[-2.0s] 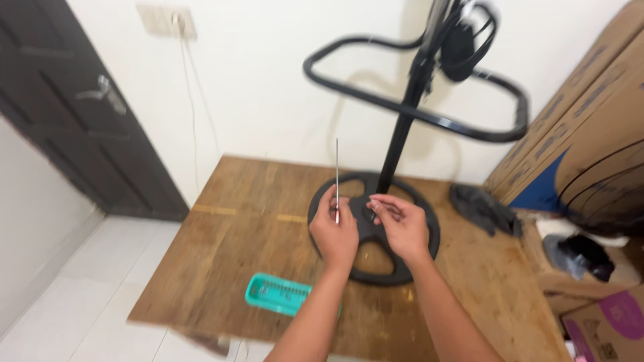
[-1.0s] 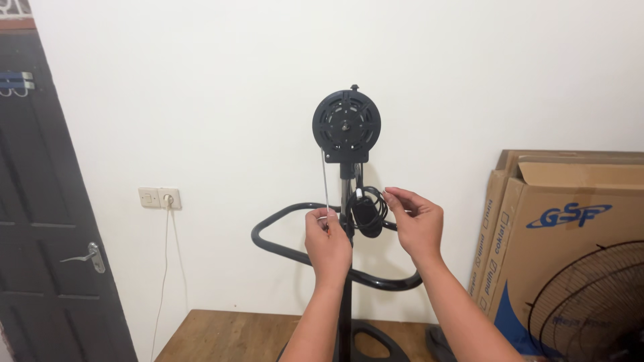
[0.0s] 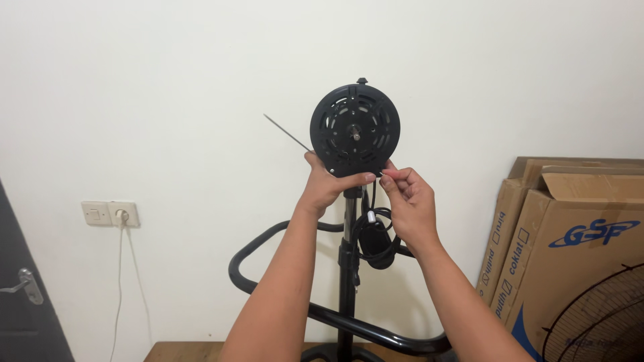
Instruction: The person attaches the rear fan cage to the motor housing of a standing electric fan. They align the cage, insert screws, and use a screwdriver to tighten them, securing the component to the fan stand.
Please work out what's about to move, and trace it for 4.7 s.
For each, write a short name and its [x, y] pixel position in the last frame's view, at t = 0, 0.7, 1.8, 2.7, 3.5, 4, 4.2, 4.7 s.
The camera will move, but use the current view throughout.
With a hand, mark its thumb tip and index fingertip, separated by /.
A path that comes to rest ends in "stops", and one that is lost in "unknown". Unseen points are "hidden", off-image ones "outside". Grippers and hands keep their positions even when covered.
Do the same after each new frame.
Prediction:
orange-handled screwdriver: [300, 144] [291, 140] [296, 141] [293, 157] [295, 158] [303, 158] stops
left hand: [373, 176]/[337, 146] [370, 168]/[324, 152] [369, 173]/[324, 152] [363, 173]/[326, 159] [359, 166]/[332, 156] [361, 172]/[354, 153] [361, 170]/[350, 148] [366, 168]/[360, 158]
right hand: [384, 178]/[382, 181] [381, 180]/[380, 180] [381, 176]/[381, 166] [376, 173]/[367, 169] [375, 176]/[374, 170] [367, 182]/[364, 164] [368, 179]/[358, 171] [372, 177]/[359, 168]

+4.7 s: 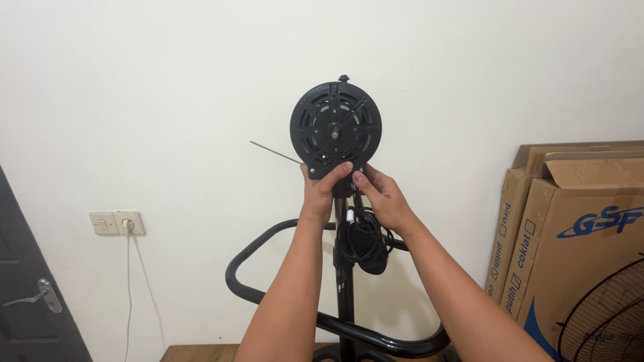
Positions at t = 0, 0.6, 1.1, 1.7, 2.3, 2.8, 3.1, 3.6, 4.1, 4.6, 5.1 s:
orange-handled screwdriver: [289, 158] [285, 160] [292, 157] [280, 175] [318, 244] [343, 210] [343, 209] [343, 209] [335, 205] [328, 199] [339, 189]
left hand: [349, 166]/[345, 156] [348, 165]/[334, 155] [352, 169]/[347, 154] [326, 182]/[298, 197] [325, 245]/[317, 239] [341, 227]/[332, 224] [340, 225]/[332, 226] [345, 221]/[337, 226] [334, 211]/[328, 219] [322, 202]/[317, 210] [350, 209]/[353, 193]
right hand: [357, 174]/[346, 166] [368, 168]/[349, 169] [366, 172]/[369, 145] [373, 174]/[352, 162] [369, 173]/[346, 165] [372, 171]/[346, 163] [371, 171]/[347, 165] [366, 172]/[346, 160] stops

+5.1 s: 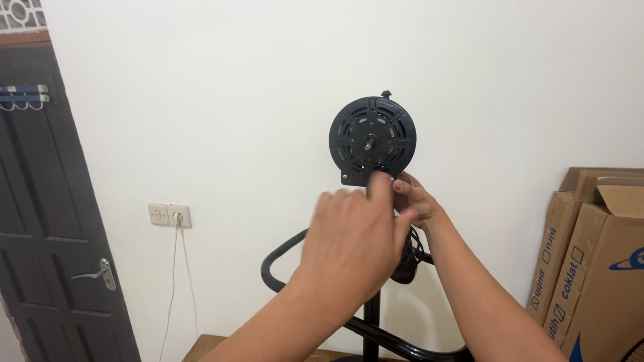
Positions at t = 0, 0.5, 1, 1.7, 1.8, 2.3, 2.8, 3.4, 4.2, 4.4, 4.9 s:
orange-handled screwdriver: [369, 193] [381, 183] hidden hidden hidden hidden hidden [386, 184] hidden hidden hidden
left hand: [378, 213]/[383, 198] [362, 203]/[373, 198] [368, 216]/[380, 204] [371, 206]/[388, 193] [371, 205]/[386, 189] [371, 215]/[389, 200] [366, 207]/[368, 199] [371, 200]/[364, 200] [378, 188]/[375, 186] [369, 193]/[378, 185] [376, 201]/[374, 205]

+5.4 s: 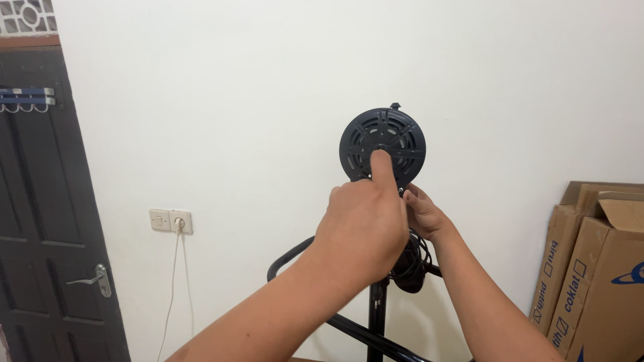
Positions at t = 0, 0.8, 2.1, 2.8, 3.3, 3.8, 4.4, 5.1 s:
small silver screw: [401, 190] [404, 191] hidden [397, 190] [408, 196] [418, 202] [413, 197] hidden
left hand: [394, 205]/[380, 175] [404, 251]/[388, 248] [386, 197]/[356, 163] [384, 197]/[365, 172] [390, 180]/[361, 165] [389, 180]/[359, 167] [387, 180]/[377, 174] [387, 187]/[375, 168]
right hand: [406, 190]/[391, 184] [408, 194]/[387, 182] [397, 192]/[407, 177] [402, 196]/[401, 189] [407, 192]/[411, 191] [424, 194]/[423, 194] [420, 195]/[414, 193] [406, 199]/[404, 194]

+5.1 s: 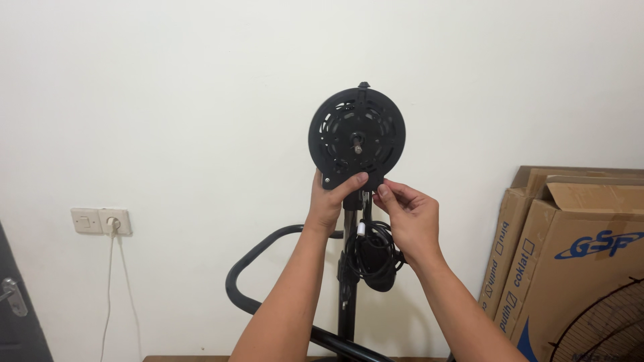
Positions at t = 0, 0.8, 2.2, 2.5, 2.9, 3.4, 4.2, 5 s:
orange-handled screwdriver: hidden hidden outside outside outside outside [308, 231] [322, 187]
small silver screw: hidden hidden hidden hidden hidden hidden [398, 208] [373, 175]
left hand: [363, 176]/[347, 156] [364, 175]/[346, 156] outside outside outside outside [326, 194]/[312, 206] [358, 170]/[348, 156]
right hand: [382, 187]/[378, 182] [426, 241]/[420, 233] outside outside outside outside [401, 217]/[399, 208] [375, 179]/[375, 173]

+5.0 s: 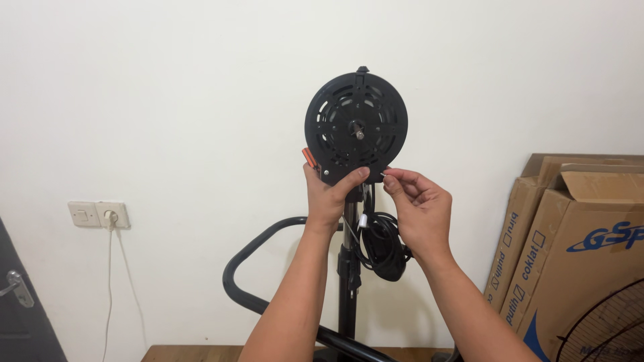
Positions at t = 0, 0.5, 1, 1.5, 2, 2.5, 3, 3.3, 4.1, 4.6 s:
orange-handled screwdriver: [326, 189] [328, 191] [329, 192] [327, 184] [277, 240] outside outside outside [298, 342] [303, 201]
small silver screw: [383, 174] [382, 173] hidden hidden hidden hidden hidden hidden [505, 285] [418, 195]
round black fan motor housing: [356, 126] [356, 126] [356, 126] [359, 124] hidden hidden hidden hidden hidden [376, 108]
left hand: [367, 169]/[355, 153] [367, 173]/[354, 152] [367, 172]/[359, 152] [370, 170]/[360, 149] [277, 211]/[269, 210] [213, 332]/[221, 356] outside outside [318, 323]/[320, 354] [331, 178]/[326, 197]
right hand: [386, 179]/[385, 172] [385, 177]/[394, 167] [386, 175]/[385, 169] [388, 172]/[388, 165] [513, 305]/[508, 321] outside outside outside [509, 292]/[513, 286] [421, 203]/[420, 193]

